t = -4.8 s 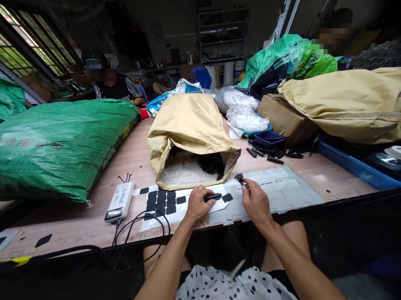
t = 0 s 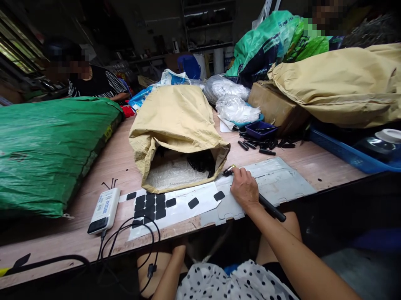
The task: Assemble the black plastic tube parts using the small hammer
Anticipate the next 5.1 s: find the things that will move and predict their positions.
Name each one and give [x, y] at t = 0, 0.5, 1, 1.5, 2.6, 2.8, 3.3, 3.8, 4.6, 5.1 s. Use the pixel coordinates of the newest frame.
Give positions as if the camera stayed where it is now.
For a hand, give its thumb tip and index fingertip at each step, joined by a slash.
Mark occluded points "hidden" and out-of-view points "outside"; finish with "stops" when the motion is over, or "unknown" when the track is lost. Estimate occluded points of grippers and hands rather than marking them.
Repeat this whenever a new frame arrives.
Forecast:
small hammer with black handle: [260, 199] [260, 199] [260, 198] [260, 198] [210, 193] [208, 195] [228, 182] [263, 199] stops
black plastic tube: hidden hidden hidden [203, 195] [203, 196] [202, 197] [205, 197] [205, 197] [218, 247] hidden
right hand: [236, 176]/[234, 172] [236, 177]/[234, 172] [236, 177]/[234, 172] [236, 177]/[234, 172] [215, 199]/[208, 193] [215, 198]/[208, 194] [232, 187]/[226, 181] [236, 179]/[233, 174] stops

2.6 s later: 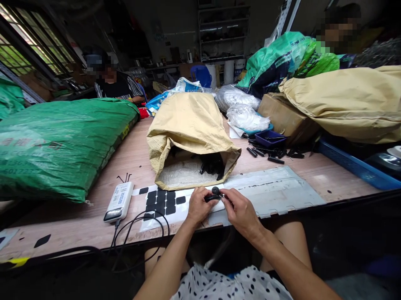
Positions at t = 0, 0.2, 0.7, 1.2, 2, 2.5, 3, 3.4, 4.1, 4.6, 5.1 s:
small hammer with black handle: [219, 193] [218, 195] [237, 185] [270, 204] [270, 204] [270, 204] [270, 204] [271, 204] [270, 204] [217, 191] [216, 195]
black plastic tube: [212, 197] [210, 197] [214, 197] [214, 197] [224, 249] hidden hidden hidden hidden hidden hidden
black plastic tube: hidden hidden hidden hidden hidden hidden hidden [202, 165] [208, 195] stops
left hand: [215, 200]/[214, 199] [215, 200]/[214, 199] [214, 201]/[214, 197] [214, 201]/[214, 197] [224, 249]/[223, 248] [230, 257]/[229, 259] [243, 266]/[246, 256] [206, 167]/[206, 164] [210, 199]/[209, 195] stops
right hand: [224, 199]/[217, 193] [225, 198]/[218, 194] [241, 190]/[235, 183] [244, 183]/[241, 178] [244, 183]/[242, 178] [244, 183]/[242, 178] [244, 183]/[242, 178] [244, 184]/[242, 178] [245, 183]/[242, 177] [224, 197]/[218, 190] [223, 199]/[217, 193]

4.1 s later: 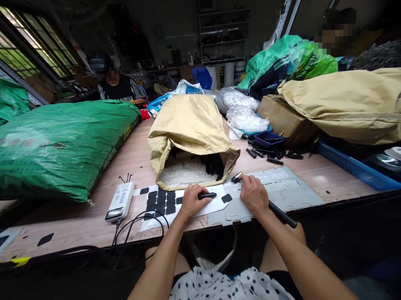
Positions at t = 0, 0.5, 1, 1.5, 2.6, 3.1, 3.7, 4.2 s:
small hammer with black handle: [269, 204] [217, 191] [216, 195] [274, 207] [269, 206] [269, 205] [270, 205] [238, 183]
black plastic tube: hidden hidden hidden hidden hidden [201, 166] [212, 194] [214, 197]
left hand: [210, 199]/[208, 195] [210, 200]/[210, 195] [210, 200]/[210, 195] [207, 201]/[208, 196] [217, 248]/[218, 245] [207, 167]/[207, 171] [209, 197]/[209, 195] [212, 200]/[211, 195]
right hand: [244, 184]/[241, 178] [223, 196]/[217, 190] [222, 199]/[216, 193] [248, 186]/[244, 180] [245, 184]/[243, 179] [245, 184]/[243, 179] [245, 184]/[243, 179] [240, 188]/[236, 182]

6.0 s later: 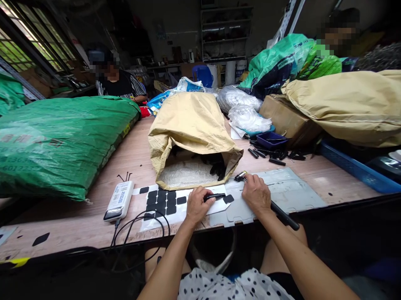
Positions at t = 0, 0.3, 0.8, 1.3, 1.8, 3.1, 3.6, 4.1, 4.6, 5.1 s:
small hammer with black handle: [272, 204] [272, 204] [271, 203] [271, 204] [271, 203] [217, 194] [221, 193] [272, 207] stops
black plastic tube: [215, 196] [215, 196] [221, 247] hidden hidden hidden hidden hidden hidden hidden
black plastic tube: hidden hidden hidden hidden [209, 172] [208, 196] [212, 196] [214, 196] [214, 195] [232, 246]
left hand: [213, 198]/[213, 196] [213, 197]/[213, 196] [219, 248]/[219, 251] [235, 219]/[237, 222] [207, 175]/[205, 177] [212, 199]/[212, 195] [212, 199]/[212, 194] [211, 200]/[212, 195] [213, 198]/[212, 194] [225, 245]/[227, 240]
right hand: [247, 183]/[245, 178] [247, 183]/[246, 178] [247, 183]/[246, 178] [247, 182]/[246, 178] [247, 182]/[245, 178] [222, 199]/[216, 193] [228, 196]/[222, 190] [247, 184]/[244, 179] stops

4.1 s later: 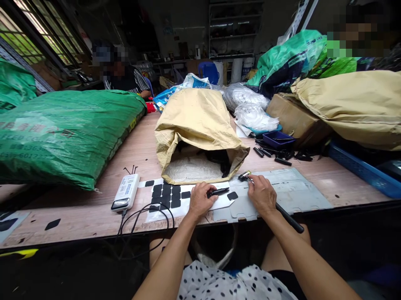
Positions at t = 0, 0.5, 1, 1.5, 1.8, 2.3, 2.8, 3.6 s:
small hammer with black handle: [276, 206] [275, 205] [276, 205] [275, 205] [275, 205] [275, 206] [277, 205] [222, 191]
black plastic tube: [218, 192] [218, 191] [236, 241] hidden hidden hidden hidden hidden
black plastic tube: hidden hidden hidden hidden hidden [222, 170] [215, 195] [212, 194]
left hand: [215, 196]/[216, 191] [217, 194]/[216, 190] [229, 239]/[231, 234] [226, 247]/[227, 244] [229, 179]/[230, 180] [222, 175]/[221, 172] [216, 199]/[217, 193] [215, 196]/[217, 192]
right hand: [251, 182]/[249, 177] [250, 183]/[249, 177] [250, 182]/[249, 178] [250, 182]/[249, 178] [250, 183]/[249, 178] [250, 183]/[249, 177] [251, 182]/[250, 177] [227, 194]/[222, 190]

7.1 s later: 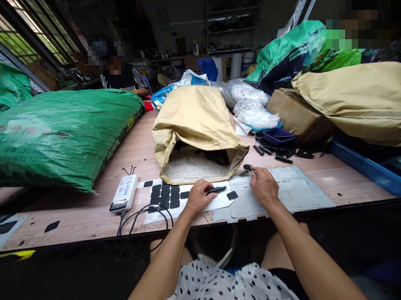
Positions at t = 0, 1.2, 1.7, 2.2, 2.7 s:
small hammer with black handle: [252, 171] [240, 181] [279, 203] [275, 201] [275, 201]
right hand: [254, 174]/[252, 170] [243, 185]/[239, 179] [254, 179]/[252, 175] [225, 195]/[222, 186] [219, 192]/[219, 193]

